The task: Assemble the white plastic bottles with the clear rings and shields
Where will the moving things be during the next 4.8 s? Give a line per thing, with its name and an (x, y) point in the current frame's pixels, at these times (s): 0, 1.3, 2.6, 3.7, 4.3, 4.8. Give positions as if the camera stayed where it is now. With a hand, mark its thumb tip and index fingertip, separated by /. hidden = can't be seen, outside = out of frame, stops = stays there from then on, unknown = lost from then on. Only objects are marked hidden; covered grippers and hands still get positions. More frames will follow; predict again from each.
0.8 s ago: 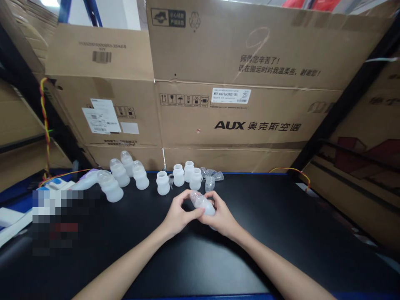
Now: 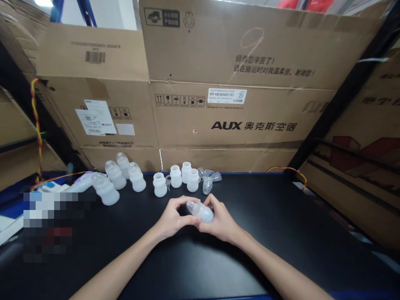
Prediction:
white bottle with clear cap: (201, 211) (206, 223) (174, 196) (132, 174) stops
white plastic bottle: (160, 185) (160, 185) (160, 185) (160, 185) (160, 185) (152, 180)
left hand: (201, 221)/(200, 203) (199, 220)/(202, 205) (183, 197)/(181, 187) (142, 176)/(132, 170) (160, 183)/(145, 169) (157, 182)/(149, 169)
right hand: (197, 226)/(207, 211) (198, 234)/(204, 214) (192, 230)/(189, 214) (198, 225)/(193, 216) (207, 199)/(203, 187) (207, 199)/(205, 188)

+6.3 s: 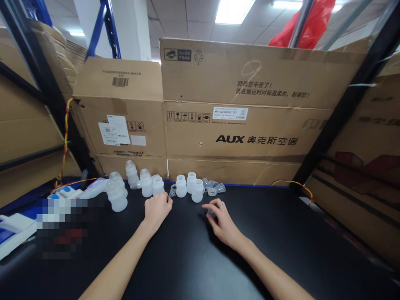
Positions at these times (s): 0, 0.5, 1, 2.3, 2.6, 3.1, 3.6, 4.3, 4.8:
clear dome shield: (210, 213) (206, 220) (207, 221) (204, 224) (202, 221) (198, 215) (183, 204) stops
clear bottle nipple: (171, 195) (183, 207) (197, 217) (206, 209) (210, 205) (210, 209) (213, 200) (206, 211) (206, 214)
clear plastic ring: (212, 192) (212, 192) (212, 192) (212, 192) (212, 192) (212, 192) (211, 194) (206, 204) (199, 215)
left hand: (168, 199)/(166, 202) (177, 213)/(179, 212) (194, 220)/(194, 222) (207, 237)/(207, 222) (206, 225)/(205, 217) (200, 216)/(199, 209) (186, 204)/(185, 194) (190, 210)/(194, 199) (196, 222)/(200, 212)
right hand: (211, 217)/(202, 209) (212, 229)/(198, 217) (204, 227)/(199, 213) (208, 206)/(205, 208) (213, 202)/(209, 206) (206, 212)/(205, 203) (211, 204)/(210, 200) (206, 216)/(204, 210) (209, 229)/(199, 227)

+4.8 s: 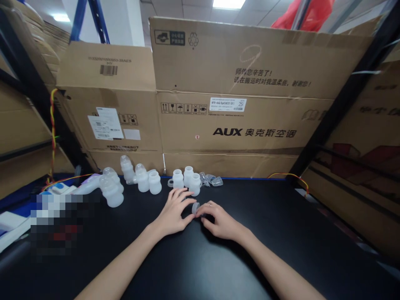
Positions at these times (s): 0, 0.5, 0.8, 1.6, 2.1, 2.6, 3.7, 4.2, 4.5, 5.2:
white plastic bottle: (194, 185) (194, 185) (194, 185) (194, 185) (194, 185) (194, 185) (194, 185) (194, 189) (187, 200) (187, 204)
clear bottle nipple: (203, 207) (203, 210) (203, 211) (199, 209) (202, 215) (205, 220) (184, 199) (182, 189) (183, 191) (186, 193)
clear plastic ring: (196, 208) (195, 210) (196, 212) (197, 209) (202, 216) (206, 220) (185, 199) (182, 189) (184, 192) (186, 195)
left hand: (192, 215)/(197, 205) (192, 217)/(195, 207) (194, 219)/(197, 208) (195, 216)/(197, 204) (201, 225)/(204, 209) (208, 231)/(208, 211) (185, 203)/(190, 193) (182, 194)/(177, 186) (183, 196)/(181, 187) (187, 198)/(187, 190)
right hand: (205, 221)/(196, 220) (209, 214)/(198, 209) (202, 217)/(198, 210) (203, 211)/(199, 210) (200, 214)/(205, 207) (198, 221)/(202, 213) (202, 209)/(194, 192) (198, 209)/(189, 197) (192, 223)/(182, 211) (191, 224)/(181, 213)

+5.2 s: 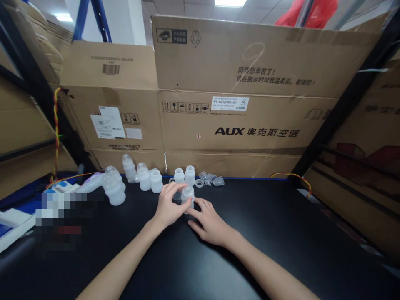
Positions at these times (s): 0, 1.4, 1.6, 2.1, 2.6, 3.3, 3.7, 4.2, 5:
white plastic bottle: (188, 203) (196, 206) (201, 209) (202, 200) (202, 210) (158, 179) (176, 195) (186, 207) (195, 210)
clear bottle nipple: (188, 192) (182, 189) (183, 193) (187, 190) (186, 193) (161, 164) (191, 185) hidden hidden
clear plastic ring: (188, 194) (186, 193) (188, 196) (190, 193) (190, 197) (161, 169) (187, 188) (197, 201) (205, 208)
clear dome shield: (218, 181) (218, 181) (218, 181) (218, 181) (218, 181) (222, 185) (223, 187) (204, 198) (208, 208)
left hand: (189, 197)/(188, 189) (187, 193)/(186, 183) (187, 200)/(188, 180) (190, 193)/(189, 190) (189, 196)/(189, 191) (165, 179)/(157, 169) (184, 199)/(184, 186) (193, 213)/(195, 198) (200, 216)/(204, 202)
right hand: (192, 223)/(183, 212) (199, 202)/(194, 201) (202, 199)/(193, 214) (198, 207)/(200, 193) (201, 202)/(193, 208) (208, 193)/(206, 180) (222, 188)/(218, 182) (203, 202)/(202, 195) (209, 191)/(208, 218)

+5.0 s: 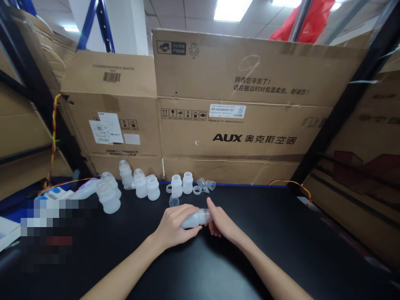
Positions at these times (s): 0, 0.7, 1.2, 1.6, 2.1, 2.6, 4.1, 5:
white plastic bottle: (192, 220) (198, 218) (199, 215) (198, 210) (198, 210) (198, 212) (197, 214) (190, 209)
clear plastic ring: (202, 217) (199, 209) (200, 207) (198, 203) (198, 203) (198, 205) (197, 208) (196, 199)
clear dome shield: (206, 217) (199, 203) (200, 201) (198, 198) (198, 198) (198, 200) (197, 202) (198, 193)
left hand: (197, 226)/(201, 211) (199, 220)/(200, 206) (197, 222)/(199, 207) (195, 215)/(196, 203) (196, 217)/(196, 208) (195, 222)/(197, 209) (194, 221)/(197, 212) (195, 217)/(192, 205)
right hand: (207, 199)/(206, 227) (196, 216)/(196, 207) (195, 219)/(197, 207) (195, 217)/(197, 202) (196, 217)/(197, 202) (192, 222)/(199, 206) (191, 226)/(196, 211) (197, 215)/(198, 203)

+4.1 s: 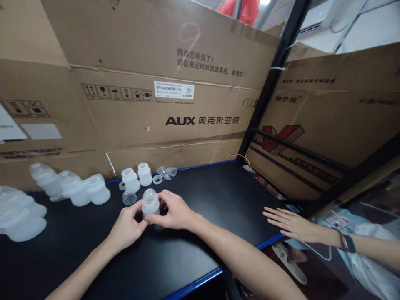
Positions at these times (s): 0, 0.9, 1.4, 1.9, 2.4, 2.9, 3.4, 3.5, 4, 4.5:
white plastic bottle: (151, 208) (141, 205) (102, 196) (109, 191) (26, 202) (52, 201) (53, 201) (51, 206) (46, 229) (46, 229)
clear plastic ring: (150, 202) (147, 193) (103, 181) (108, 180) (15, 190) (49, 193) (42, 194) (41, 198) (35, 223) (35, 223)
clear dome shield: (150, 196) (149, 187) (103, 173) (108, 174) (9, 183) (46, 188) (37, 190) (36, 194) (29, 219) (29, 219)
clear plastic ring: (157, 179) (157, 179) (157, 179) (157, 179) (157, 179) (157, 179) (160, 188) (158, 188) (144, 196) (149, 192)
left hand: (152, 214)/(155, 205) (151, 211)/(148, 199) (118, 195)/(108, 192) (122, 194)/(107, 186) (54, 195)/(24, 201) (72, 198)/(50, 197) (81, 198)/(25, 196) (83, 196)/(21, 196) (147, 210)/(144, 193) (133, 203)/(136, 189)
right hand: (146, 222)/(153, 205) (152, 209)/(153, 196) unknown

